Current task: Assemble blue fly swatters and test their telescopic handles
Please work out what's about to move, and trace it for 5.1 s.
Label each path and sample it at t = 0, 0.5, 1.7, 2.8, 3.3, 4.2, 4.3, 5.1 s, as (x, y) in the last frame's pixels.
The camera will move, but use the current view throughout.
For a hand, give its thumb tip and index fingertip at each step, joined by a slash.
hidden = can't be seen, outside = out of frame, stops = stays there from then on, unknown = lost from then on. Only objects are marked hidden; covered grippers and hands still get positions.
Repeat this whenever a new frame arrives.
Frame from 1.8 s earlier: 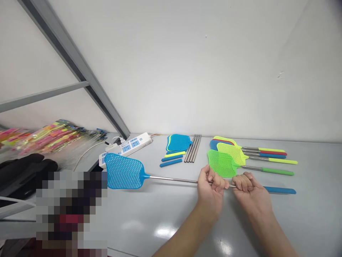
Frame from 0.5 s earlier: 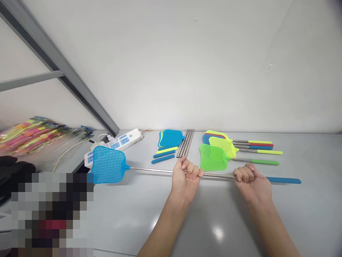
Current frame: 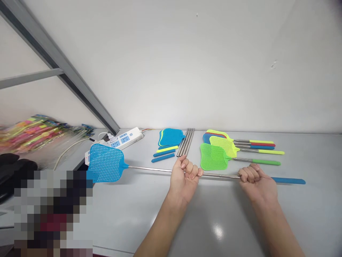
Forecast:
blue telescopic fly swatter: (192, 174) (188, 173) (180, 179) (176, 179) (173, 177) (174, 176) (175, 176) (185, 172)
left hand: (187, 156)/(182, 169) (183, 156)/(181, 169) (195, 161)/(195, 179) (184, 160)/(184, 179) (180, 161)/(183, 179) (188, 159)/(189, 175) (187, 159)/(188, 174) (191, 156)/(193, 171)
right hand: (252, 167)/(261, 172) (249, 166)/(254, 172) (241, 166)/(251, 171) (250, 160)/(256, 163) (248, 162)/(251, 166) (249, 161)/(254, 166) (250, 160)/(254, 165) (219, 165)/(215, 169)

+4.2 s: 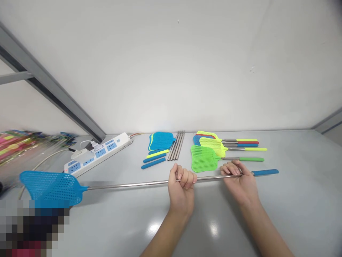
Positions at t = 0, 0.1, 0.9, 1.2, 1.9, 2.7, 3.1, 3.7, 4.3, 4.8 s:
blue telescopic fly swatter: (165, 183) (166, 182) (175, 178) (173, 177) (218, 168) (243, 175) (234, 175) (239, 175) (248, 182) (233, 174)
left hand: (178, 164)/(180, 180) (177, 164)/(179, 179) (181, 161)/(183, 176) (189, 163)/(195, 173) (154, 160)/(164, 160) (163, 159)/(172, 163) (160, 159)/(171, 163) (157, 158)/(166, 162) (172, 160)/(178, 170) (169, 162)/(178, 173)
right hand: (236, 161)/(241, 165) (237, 160)/(240, 164) (208, 167)/(204, 172) (207, 166)/(202, 171) (239, 157)/(233, 162) (217, 161)/(212, 170) (216, 161)/(212, 169) (219, 161)/(217, 169) (216, 164)/(211, 174) (212, 163)/(209, 175)

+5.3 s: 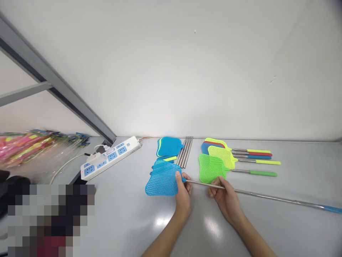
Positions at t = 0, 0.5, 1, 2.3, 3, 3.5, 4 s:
blue telescopic fly swatter: (243, 192) (238, 198) (240, 200) (240, 189) (243, 191) (237, 188) (232, 184)
left hand: (179, 171)/(188, 184) (178, 176)/(190, 188) (185, 181)/(199, 196) (185, 173)/(192, 186) (186, 176)/(196, 191) (187, 173)/(195, 188) (181, 171)/(188, 181)
right hand: (221, 177)/(218, 190) (221, 183)/(225, 202) (217, 184)/(219, 205) (224, 175)/(228, 195) (224, 176)/(226, 197) (222, 175)/(226, 193) (239, 172)/(242, 190)

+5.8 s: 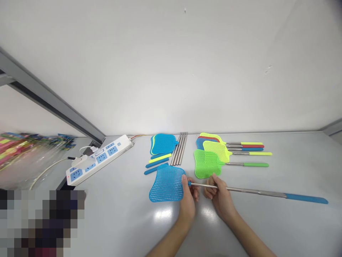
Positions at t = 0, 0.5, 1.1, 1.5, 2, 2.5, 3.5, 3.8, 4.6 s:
blue telescopic fly swatter: (234, 189) (232, 188) (221, 181) (229, 188) (230, 191) (230, 194) (229, 192) (226, 188) (226, 188)
left hand: (185, 174)/(195, 186) (183, 174)/(193, 186) (176, 174)/(187, 184) (182, 177)/(192, 190) (183, 179)/(194, 192) (185, 180)/(197, 195) (189, 178)/(201, 192) (185, 176)/(197, 187) (185, 176)/(196, 188)
right hand: (213, 174)/(217, 191) (215, 175)/(216, 191) (235, 168)/(237, 183) (243, 176)/(243, 191) (242, 179)/(241, 194) (238, 181)/(236, 197) (231, 178)/(230, 194) (228, 174)/(227, 190) (231, 174)/(230, 190)

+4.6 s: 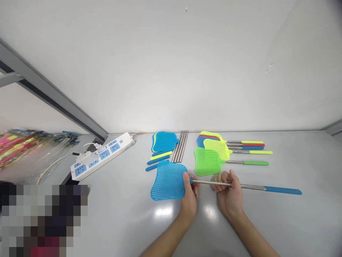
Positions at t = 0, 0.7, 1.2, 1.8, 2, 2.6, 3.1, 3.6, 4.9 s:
left hand: (185, 172)/(196, 184) (182, 170)/(191, 184) (192, 173)/(194, 188) (192, 175)/(198, 192) (192, 175)/(198, 192) (191, 173)/(198, 190) (192, 174)/(201, 189) (207, 183)/(215, 205) (214, 188)/(218, 185)
right hand: (231, 171)/(229, 187) (252, 175)/(245, 187) (249, 175)/(246, 189) (250, 180)/(246, 194) (249, 181)/(245, 195) (245, 177)/(242, 192) (244, 172)/(243, 187) (245, 172)/(244, 185) (242, 170)/(241, 184)

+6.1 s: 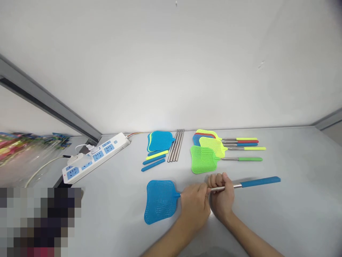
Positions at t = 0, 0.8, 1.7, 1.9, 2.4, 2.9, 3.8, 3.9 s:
blue telescopic fly swatter: (214, 189) (209, 184) (209, 181) (210, 180) (209, 179) (208, 183) (206, 190) (209, 188)
left hand: (206, 189)/(207, 196) (208, 186)/(207, 189) (208, 184)/(208, 182) (209, 182)/(208, 182) (204, 181)/(205, 181) (206, 184)/(205, 187) (207, 184)/(206, 200) (210, 185)/(208, 199)
right hand: (224, 174)/(223, 189) (220, 168)/(221, 183) (221, 166)/(222, 179) (221, 167)/(222, 179) (218, 168)/(220, 179) (232, 163)/(235, 173) (243, 157)/(243, 176) (244, 157)/(244, 176)

